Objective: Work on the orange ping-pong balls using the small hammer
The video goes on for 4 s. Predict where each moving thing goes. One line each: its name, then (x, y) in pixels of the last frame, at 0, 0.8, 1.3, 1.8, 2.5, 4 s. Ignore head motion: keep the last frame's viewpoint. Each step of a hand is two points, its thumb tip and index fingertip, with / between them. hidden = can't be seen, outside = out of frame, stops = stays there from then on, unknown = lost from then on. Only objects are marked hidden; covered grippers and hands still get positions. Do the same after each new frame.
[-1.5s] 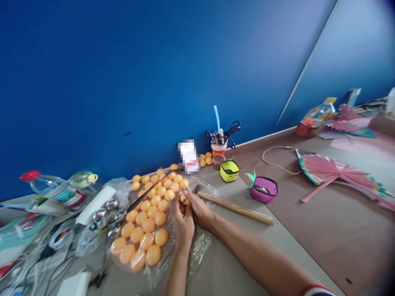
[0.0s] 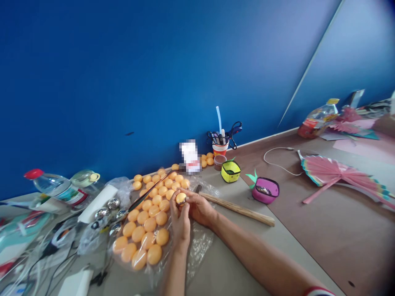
orange ping-pong ball: (181, 198) (180, 197) (181, 198) (181, 198) (191, 199) (194, 197)
left hand: (185, 202)/(178, 190) (179, 199)/(179, 190) (175, 198)/(177, 189) (179, 202)/(177, 188) (189, 204)/(184, 190) unknown
right hand: (186, 201)/(178, 193) (185, 196)/(180, 192) (183, 202)/(179, 194) (182, 206)/(182, 195) (189, 187)/(187, 195) (191, 190)/(191, 194)

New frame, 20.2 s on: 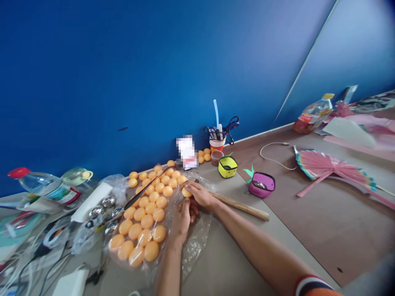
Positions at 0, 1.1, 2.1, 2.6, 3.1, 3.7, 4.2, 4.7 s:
orange ping-pong ball: (186, 192) (187, 193) (188, 194) (189, 193) (191, 195) (192, 196) stops
left hand: (189, 198)/(194, 212) (189, 197)/(194, 209) (188, 197)/(194, 209) (189, 197)/(195, 209) (190, 199)/(198, 206) (191, 199)/(200, 212) (192, 202)/(204, 208) (194, 204)/(205, 207)
right hand: (184, 186)/(182, 192) (185, 187)/(184, 193) (185, 188)/(183, 194) (186, 187)/(186, 195) (187, 191)/(186, 197) stops

